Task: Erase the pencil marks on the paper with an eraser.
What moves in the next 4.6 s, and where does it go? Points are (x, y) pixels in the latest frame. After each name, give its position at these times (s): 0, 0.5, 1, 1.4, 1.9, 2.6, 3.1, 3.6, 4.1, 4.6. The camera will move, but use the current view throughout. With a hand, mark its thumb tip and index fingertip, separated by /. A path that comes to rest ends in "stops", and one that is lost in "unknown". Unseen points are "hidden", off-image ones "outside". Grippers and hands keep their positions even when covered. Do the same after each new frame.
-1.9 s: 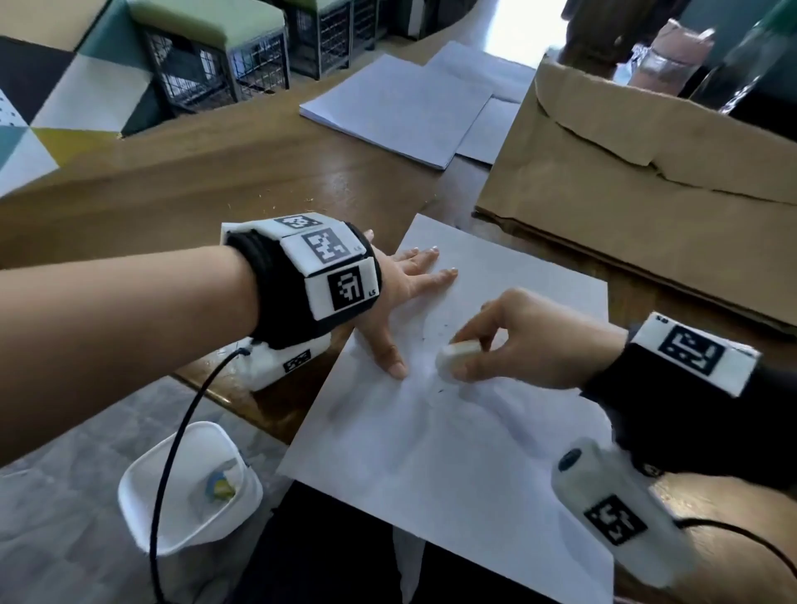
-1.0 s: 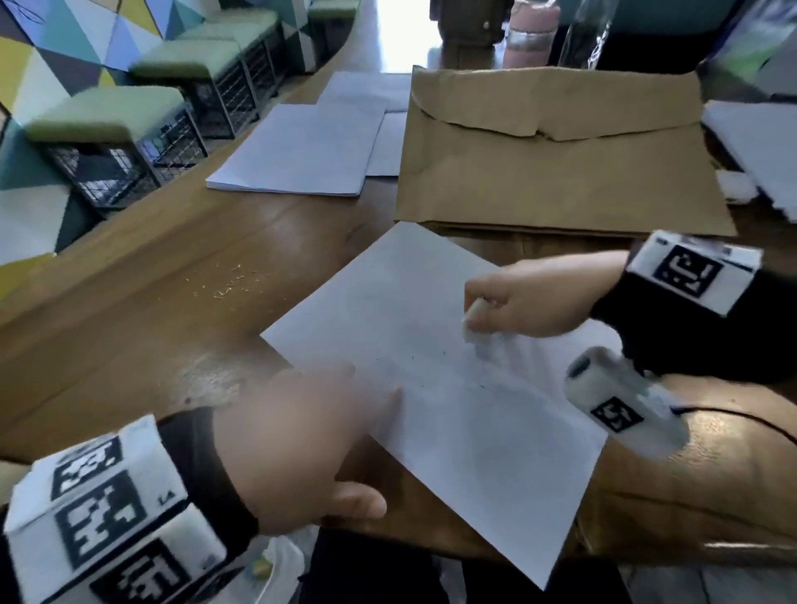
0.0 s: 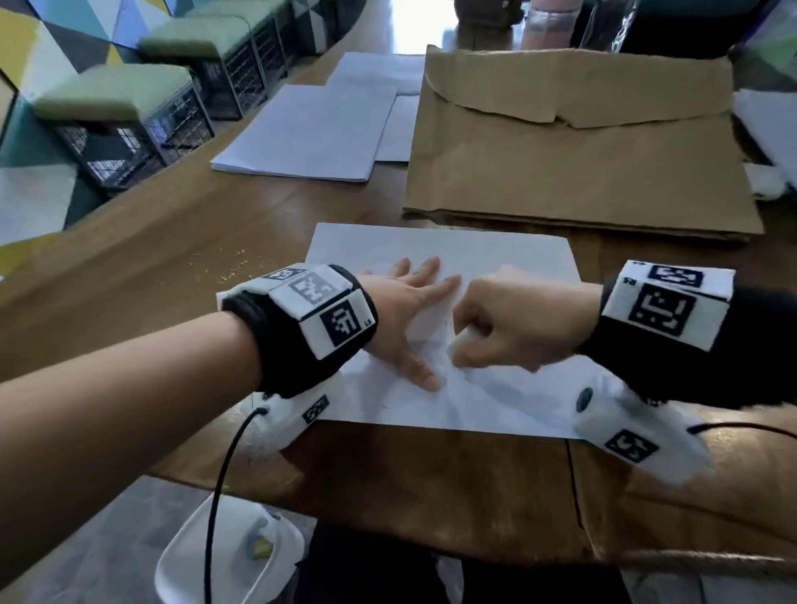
white eraser: (464, 341) (467, 312) (447, 314) (508, 235) (540, 239) stops
left hand: (439, 388)/(461, 270) (437, 389)/(461, 268) (442, 387)/(457, 271) (418, 342)/(454, 270) (526, 458)/(537, 370) (322, 375)/(273, 297) (435, 336)/(382, 254) (395, 351)/(287, 291) (326, 341)/(268, 273) (401, 314)/(395, 249)
right hand: (452, 348)/(486, 355) (453, 312)/(484, 319) (434, 324)/(469, 333) (499, 219)/(505, 250) (529, 238)/(539, 253) (525, 235)/(538, 255) (529, 229)/(538, 252) (530, 228)/(539, 252) (525, 227)/(536, 251) (524, 224)/(537, 250)

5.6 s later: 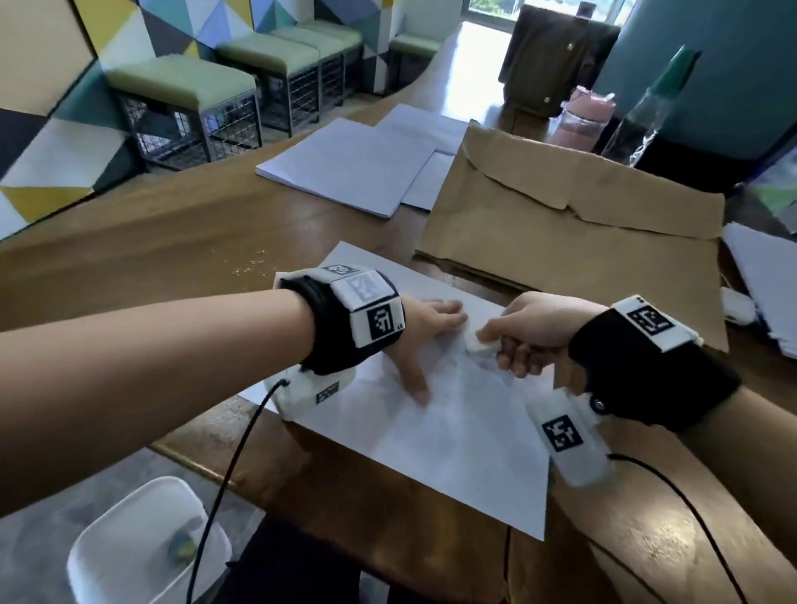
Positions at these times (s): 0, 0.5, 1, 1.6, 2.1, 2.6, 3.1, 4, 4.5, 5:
white eraser: (481, 341) (461, 364) (478, 343) (462, 376) (450, 344) (450, 385) (474, 349) (481, 337) (446, 384) (476, 362)
left hand: (428, 397)/(468, 302) (432, 401)/(463, 300) (433, 400)/(464, 299) (429, 411)/(472, 308) (431, 409)/(464, 299) (432, 409)/(463, 297) (427, 413)/(472, 307) (429, 414)/(468, 303) (434, 412)/(467, 302) (428, 415)/(474, 307)
right hand: (476, 336)/(494, 351) (455, 353)/(469, 370) (466, 333)/(476, 350) (450, 362)/(466, 380) (446, 336)/(477, 351) (440, 387)/(485, 388) (461, 342)/(493, 355) (467, 331)/(499, 339) (427, 377)/(466, 386) (463, 357)/(496, 371)

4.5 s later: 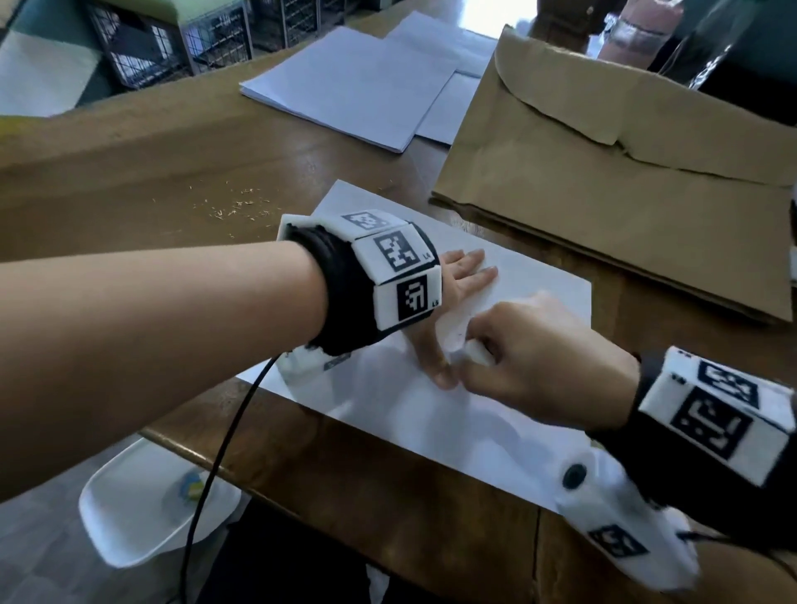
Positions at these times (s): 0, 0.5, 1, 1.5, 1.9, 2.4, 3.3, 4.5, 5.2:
white eraser: (471, 356) (504, 328) (514, 321) (489, 342) (493, 349) (546, 323) (537, 324) (539, 317) (533, 304)
left hand: (451, 382)/(492, 256) (445, 386)/(501, 261) (445, 386)/(505, 264) (448, 388)/(498, 274) (449, 384)/(498, 259) (464, 391)/(511, 265) (473, 392)/(526, 275) (472, 391)/(522, 272) (477, 391)/(508, 261)
right hand: (446, 345)/(497, 360) (489, 322)/(529, 341) (504, 314)/(547, 335) (471, 347)/(453, 330) (473, 354)/(445, 341) (528, 325)/(530, 331) (512, 327)/(524, 339) (513, 320)/(522, 331) (509, 304)/(521, 316)

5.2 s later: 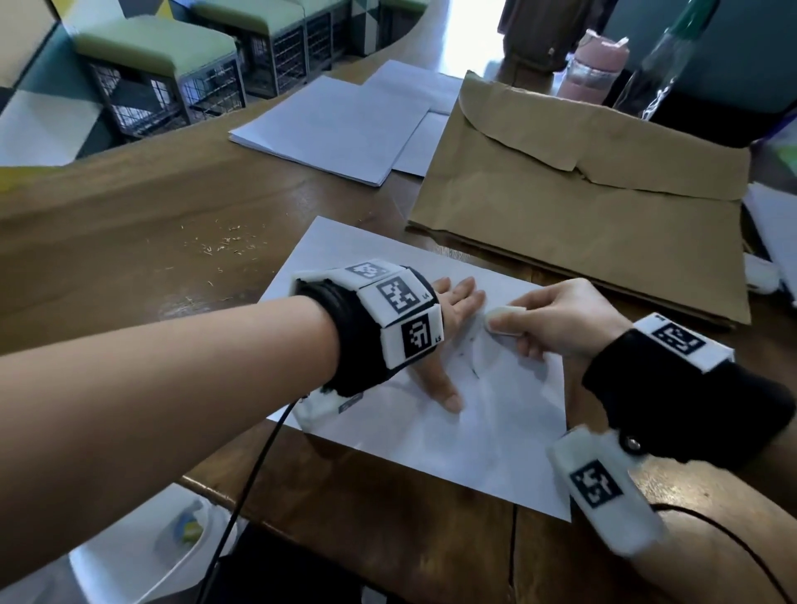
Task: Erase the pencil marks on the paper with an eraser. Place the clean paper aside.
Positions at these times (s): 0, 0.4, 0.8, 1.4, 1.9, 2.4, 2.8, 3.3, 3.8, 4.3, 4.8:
white sheet of paper: (421, 356) (424, 358) (423, 358) (416, 353) (417, 353) (421, 355) (417, 353) (409, 337) (362, 206) (295, 51) (282, 42)
white eraser: (503, 320) (498, 323) (489, 328) (462, 361) (503, 318) (499, 313) (522, 304) (526, 281) (499, 162) (466, 46) (491, 139)
left hand: (456, 406)/(481, 282) (456, 405)/(480, 282) (458, 405)/(481, 281) (437, 391)/(480, 282) (438, 391)/(481, 282) (439, 389)/(481, 281) (438, 356)/(477, 276) (415, 336)/(457, 258) (255, 110)/(168, 3) (134, 34)/(137, 43) (121, 19)/(117, 24)
right hand: (481, 321)/(493, 332) (477, 326)/(488, 340) (471, 328)/(480, 348) (443, 361)/(457, 367) (481, 320)/(491, 324) (479, 311)/(491, 319) (501, 303)/(515, 302) (507, 279)/(510, 281) (477, 169)/(483, 148) (429, 74)/(445, 48) (474, 129)/(479, 132)

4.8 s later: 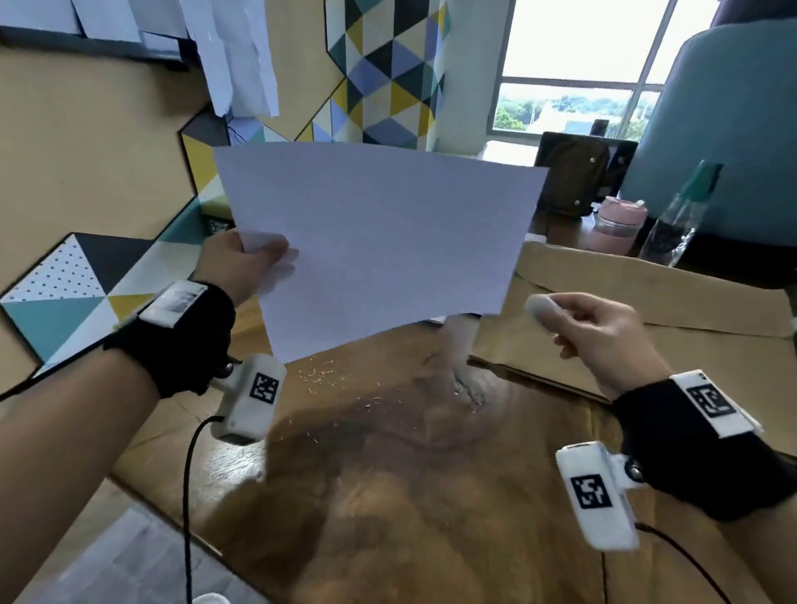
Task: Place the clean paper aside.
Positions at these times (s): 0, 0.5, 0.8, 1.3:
white sheet of paper: (384, 243) (355, 233) (370, 246) (456, 255)
white eraser: (543, 310) (544, 398) (546, 398) hidden
left hand: (286, 238)/(286, 243) (278, 244)/(280, 245) (285, 252)/(288, 253) (351, 246)/(350, 248)
right hand: (528, 300)/(532, 301) (552, 397)/(555, 400) (526, 350)/(541, 382) (449, 353)/(436, 273)

